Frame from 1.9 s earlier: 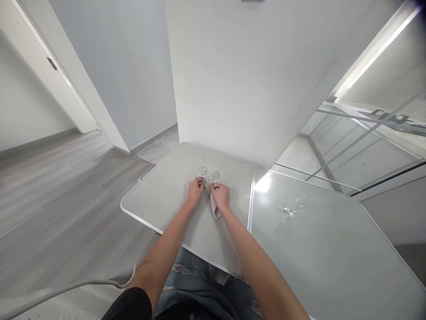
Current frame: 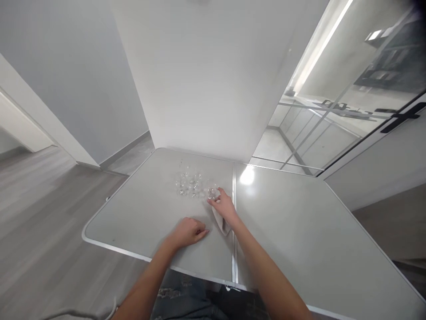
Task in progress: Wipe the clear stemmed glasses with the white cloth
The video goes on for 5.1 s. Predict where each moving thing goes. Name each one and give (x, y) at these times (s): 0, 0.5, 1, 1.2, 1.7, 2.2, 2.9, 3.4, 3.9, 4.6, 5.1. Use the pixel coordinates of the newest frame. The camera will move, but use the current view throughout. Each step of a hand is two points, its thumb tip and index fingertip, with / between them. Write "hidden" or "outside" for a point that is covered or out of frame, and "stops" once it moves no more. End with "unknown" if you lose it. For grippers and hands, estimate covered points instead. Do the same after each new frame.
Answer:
white cloth: (221, 220) (248, 201) (247, 209) (250, 212) (255, 214) (275, 192) (264, 194) (254, 192) (241, 201) (242, 202) (239, 204)
clear stemmed glass: (214, 193) (215, 191) (215, 191) (215, 191) (215, 191) (215, 191) (212, 194) (231, 198) (237, 203) stops
left hand: (206, 232)/(197, 238) (247, 206)/(242, 209) (241, 202)/(236, 210) (242, 202)/(239, 208) (244, 205)/(243, 204) (240, 207)/(241, 209) (216, 200)/(205, 190) (228, 201)/(225, 190) (231, 206)/(231, 196) (232, 209)/(232, 198) (230, 209)/(230, 199)
right hand: (210, 199)/(215, 191) (250, 198)/(245, 188) (253, 205)/(249, 200) (256, 204)/(255, 208) (264, 212)/(258, 212) (281, 193)/(280, 191) (271, 193)/(272, 188) (255, 197)/(255, 192) (245, 209)/(244, 199) (249, 210)/(245, 187) (247, 210)/(241, 189)

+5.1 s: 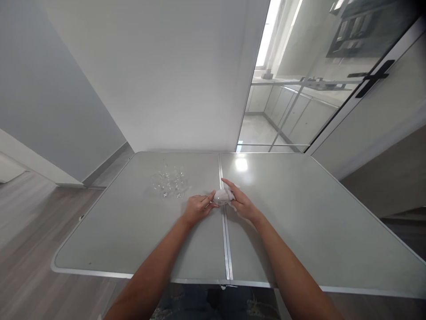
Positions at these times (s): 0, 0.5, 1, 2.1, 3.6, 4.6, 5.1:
left hand: (216, 204)/(216, 193) (215, 204)/(216, 193) (214, 199)/(210, 197) (215, 198)/(211, 199) (216, 199)/(211, 200) (218, 202)/(215, 203) (219, 202)/(216, 203)

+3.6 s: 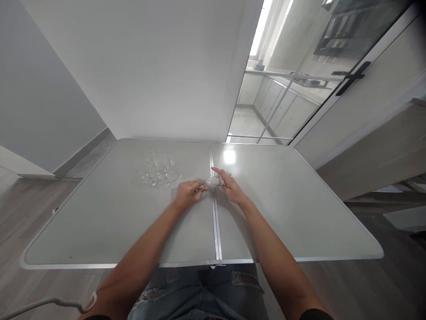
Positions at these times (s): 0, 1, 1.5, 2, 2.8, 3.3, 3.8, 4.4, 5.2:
white cloth: (214, 182) hidden hidden (248, 207) (217, 172) (217, 184) (215, 185) (224, 179) (215, 177)
left hand: (207, 188)/(202, 189) (209, 191)/(205, 191) (209, 191)/(207, 192) (209, 189)/(205, 191) (206, 185)/(202, 185) (208, 189)/(203, 192) (207, 189)/(204, 190) (207, 187)/(204, 189) (203, 180)/(201, 187)

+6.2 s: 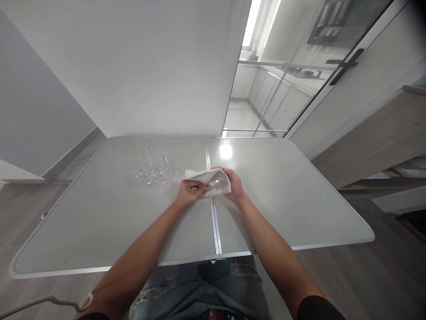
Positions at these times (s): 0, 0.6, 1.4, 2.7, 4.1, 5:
white cloth: (213, 180) (215, 158) (219, 192) (209, 175) (205, 182) (204, 178)
clear stemmed glass: (213, 183) (204, 173) (213, 183) (199, 174) (198, 174) (194, 172)
left hand: (208, 187)/(205, 189) (201, 177)/(199, 185) (209, 187)/(205, 190) (206, 182)/(196, 165) (194, 173)/(196, 165) (194, 174)/(193, 164)
right hand: (224, 167)/(213, 174) (206, 178)/(206, 162) (219, 168)/(218, 175) (213, 178)/(207, 166) (204, 184)/(202, 183) (204, 183)/(201, 180)

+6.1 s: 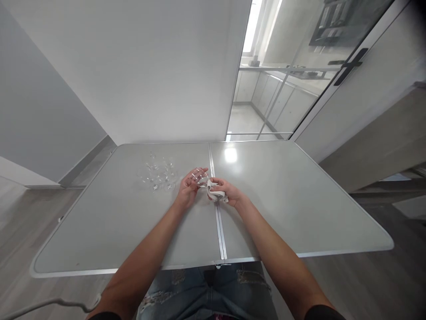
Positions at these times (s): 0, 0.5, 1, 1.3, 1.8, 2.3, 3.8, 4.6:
white cloth: (216, 191) (216, 192) (217, 193) (207, 185) (211, 190) (221, 183) (208, 178) (205, 183)
clear stemmed glass: (200, 179) (200, 180) (201, 179) (199, 179) (199, 179) (196, 177) (191, 183) (188, 184)
left hand: (197, 182)/(201, 170) (197, 182)/(202, 171) (197, 182)/(201, 171) (198, 177)/(198, 171) (198, 180)/(200, 171) (191, 178)/(194, 168) (204, 181)/(202, 180) (203, 180)/(199, 180)
right hand: (210, 190)/(210, 186) (211, 186)/(210, 187) (209, 190)/(209, 190) (208, 189)/(212, 187) (207, 189)/(213, 188) (225, 170)/(222, 174) (213, 175)/(211, 173) (210, 187)/(207, 175)

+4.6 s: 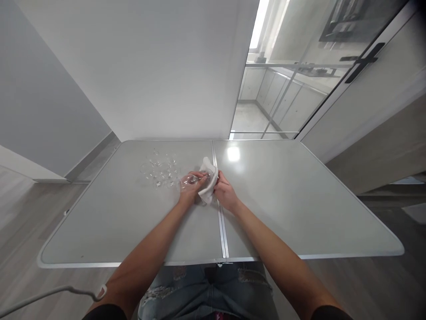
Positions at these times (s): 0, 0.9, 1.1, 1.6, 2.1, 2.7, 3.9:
white cloth: (208, 180) (212, 182) (210, 187) (210, 183) (207, 179) (209, 181) (213, 191)
clear stemmed glass: (191, 181) (191, 181) (191, 181) (190, 181) (191, 179) (190, 178) (200, 183)
left hand: (206, 178)/(202, 177) (206, 177)/(202, 177) (207, 178)/(203, 178) (207, 179)/(203, 179) (205, 178)/(201, 177) (204, 177)/(200, 176) (211, 185)/(207, 182)

